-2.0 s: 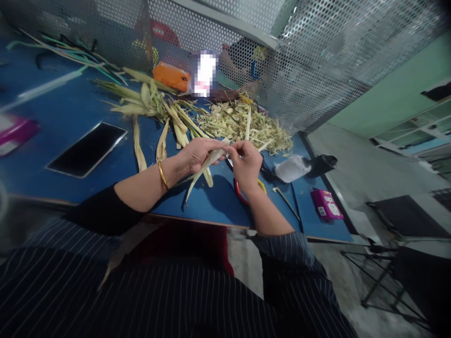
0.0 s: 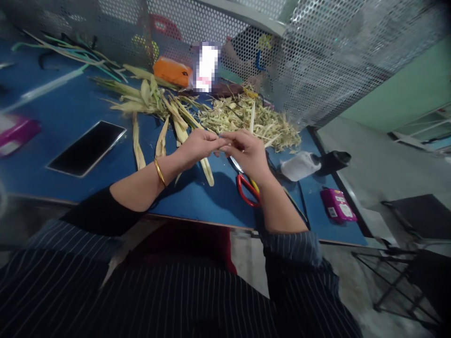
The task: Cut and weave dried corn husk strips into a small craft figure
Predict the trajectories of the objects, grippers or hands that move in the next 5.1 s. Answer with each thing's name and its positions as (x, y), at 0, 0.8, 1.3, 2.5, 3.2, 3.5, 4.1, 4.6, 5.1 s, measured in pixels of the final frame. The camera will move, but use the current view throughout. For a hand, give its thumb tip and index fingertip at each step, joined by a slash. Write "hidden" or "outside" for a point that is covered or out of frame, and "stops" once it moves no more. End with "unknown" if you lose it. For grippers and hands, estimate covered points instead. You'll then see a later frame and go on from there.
narrow pale corn husk strip: (214, 145) (213, 164) (199, 185) stops
broad yellowish corn husk: (206, 169) (229, 144) (221, 131) (228, 124) (234, 126) (239, 133) (238, 137) (234, 136) (243, 132)
left hand: (232, 140)/(222, 154) (212, 157)/(208, 156) (232, 147)/(221, 147) (228, 142)/(222, 135) (226, 148)/(224, 139) (225, 153)/(227, 146) (228, 138)/(225, 145) (223, 147)/(221, 149) (233, 144)/(225, 148)
right hand: (223, 146)/(222, 138) (226, 155)/(232, 160) (223, 151)/(232, 157) (234, 142)/(234, 151) (236, 139)/(234, 147) (240, 135)/(242, 143) (240, 140)/(242, 148) (238, 142)/(241, 147) (234, 144)/(247, 138)

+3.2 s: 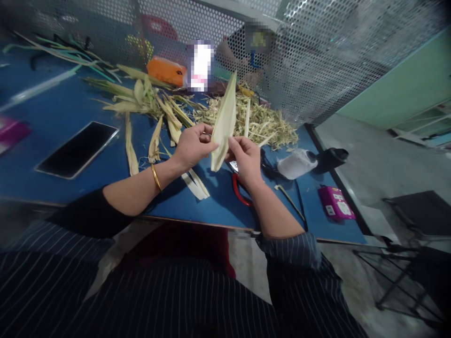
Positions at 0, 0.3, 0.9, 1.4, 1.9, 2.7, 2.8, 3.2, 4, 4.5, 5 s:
broad yellowish corn husk: (225, 124) (230, 131) (229, 135) (226, 133) (233, 130) (232, 134) (237, 136) (221, 130) (218, 138) (221, 145) (221, 164)
left hand: (219, 146)/(217, 137) (219, 151)/(221, 145) (221, 136)/(219, 144) (217, 146)/(214, 148) (226, 142)/(218, 147) (212, 132)/(210, 142) (210, 131)/(209, 139) (218, 137)/(211, 150) (217, 144)/(212, 152) (217, 142)/(214, 150) (216, 134)/(210, 147)
right hand: (229, 137)/(228, 146) (233, 133)/(236, 141) (233, 138)/(236, 146) (231, 140)/(234, 145) (227, 142)/(240, 136) (233, 144)/(231, 147) (237, 145)/(232, 140) (220, 146)/(226, 140) (224, 145)/(225, 138) (225, 146)/(228, 148) (220, 156)/(211, 155)

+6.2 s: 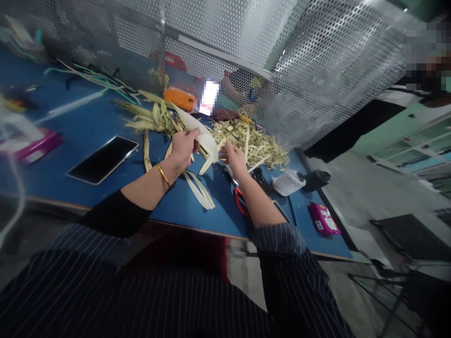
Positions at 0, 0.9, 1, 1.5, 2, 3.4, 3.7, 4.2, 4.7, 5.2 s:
scissors with red and yellow handles: (240, 193) (240, 193) (240, 193) (243, 190) (254, 186) (248, 188) (241, 185) stops
broad yellowish corn husk: (214, 157) (212, 161) (211, 162) (210, 165) stops
thin whitish corn husk: (199, 132) (217, 157) (221, 161) (221, 155) (221, 152) (220, 152) (211, 149) (216, 153) (211, 165) (211, 163)
left hand: (198, 128)/(198, 136) (227, 161)/(224, 156) (225, 158)/(221, 161) (221, 153)/(216, 159) (220, 150)/(215, 155) (221, 150)/(217, 155) (216, 141)/(213, 142) (215, 141)/(211, 140) (217, 141)/(213, 144) (220, 142)/(216, 147)
right hand: (224, 139)/(220, 149) (233, 159)/(231, 162) (233, 160)/(232, 161) (249, 202)/(248, 185) (245, 195)/(250, 179) (240, 186)/(243, 175) (244, 189)/(247, 182) (215, 140)/(220, 143) (211, 149)/(217, 145) (218, 143)/(219, 143)

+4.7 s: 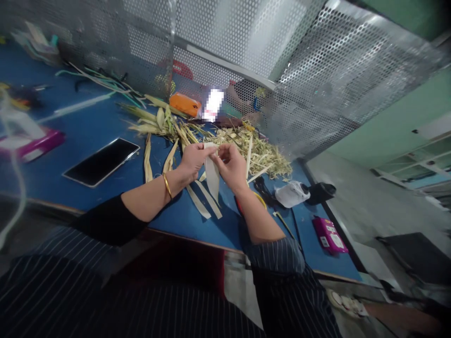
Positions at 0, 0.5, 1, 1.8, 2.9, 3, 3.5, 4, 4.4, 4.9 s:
thin whitish corn husk: (212, 172) (213, 170) (210, 167) (207, 170) (217, 179) (216, 179) (215, 179) (222, 174) stops
left hand: (219, 148)/(215, 151) (222, 148)/(218, 154) (209, 140)/(209, 148) (220, 148)/(212, 152) (221, 154)/(222, 158) (220, 154)/(221, 159) (220, 151)/(221, 156) (217, 149)/(217, 153) (222, 147)/(219, 154) (224, 152)/(222, 155)
right hand: (213, 156)/(219, 152) (220, 150)/(221, 150) (231, 154)/(232, 157) (276, 141)/(278, 143) (224, 155)/(225, 157) (224, 156)/(225, 158) (221, 156)/(225, 157) (219, 156)/(223, 160) (221, 155)/(224, 159) (226, 150)/(228, 154)

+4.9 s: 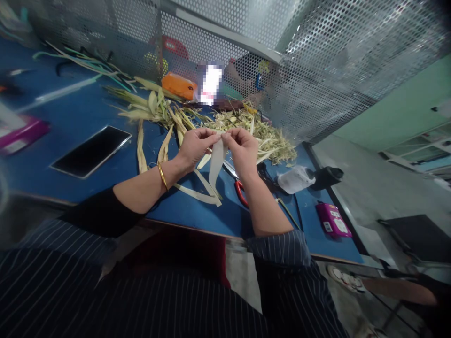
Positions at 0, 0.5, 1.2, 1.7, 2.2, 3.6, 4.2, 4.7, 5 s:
thin whitish corn husk: (216, 161) (211, 155) (229, 138) (227, 132) (225, 127) (200, 126) (218, 146) (213, 142) (210, 138)
slender corn husk sliver: hidden hidden hidden (188, 140) (197, 161) (190, 175) hidden hidden hidden
left hand: (222, 137)/(220, 140) (218, 134)/(217, 139) (198, 125)/(194, 129) (187, 120)/(185, 123) (226, 139)/(227, 134) (226, 140)/(219, 149) (224, 152)/(223, 156) (222, 147)/(221, 154) (221, 141)/(219, 149)
right hand: (224, 134)/(226, 138) (224, 135)/(224, 136) (279, 128)/(277, 133) unknown

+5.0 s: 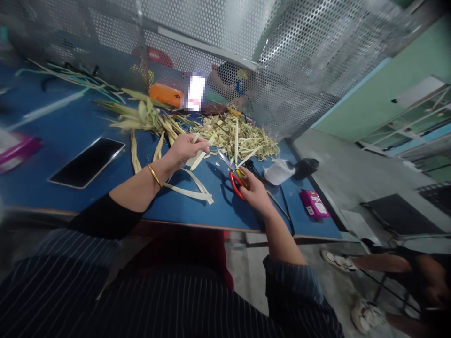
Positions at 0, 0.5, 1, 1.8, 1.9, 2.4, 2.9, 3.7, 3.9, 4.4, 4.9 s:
scissors with red and yellow handles: (235, 176) (233, 179) (232, 180) (232, 185) stops
broad yellowish corn husk: (199, 160) (199, 160) (199, 160) (199, 160) (199, 160) (199, 160) (199, 160) (199, 160) (199, 160) (228, 141) (235, 143)
thin whitish corn husk: (200, 142) (201, 142) (201, 144) (209, 147) (215, 155) (216, 148) (200, 185) stops
slender corn husk sliver: hidden hidden hidden hidden hidden hidden (157, 114) (205, 137) (248, 140) hidden hidden
left hand: (210, 144)/(209, 151) (210, 145)/(210, 150) (210, 148)/(211, 153) (220, 153)/(219, 153) (221, 158)/(222, 154) (202, 149)/(198, 151) (173, 121)/(166, 127) (199, 119)/(203, 129) (202, 148)/(195, 152) (217, 160)/(210, 160) (220, 163)/(216, 162)
right hand: (238, 188)/(239, 167) (225, 188)/(228, 171) (225, 184)/(225, 172) (228, 177)/(229, 172) (223, 163)/(224, 162) (231, 147)/(232, 151) (213, 188)/(215, 192) (226, 145)/(221, 152) (255, 144)/(251, 146) (217, 150)/(220, 155) (218, 152)/(221, 156)

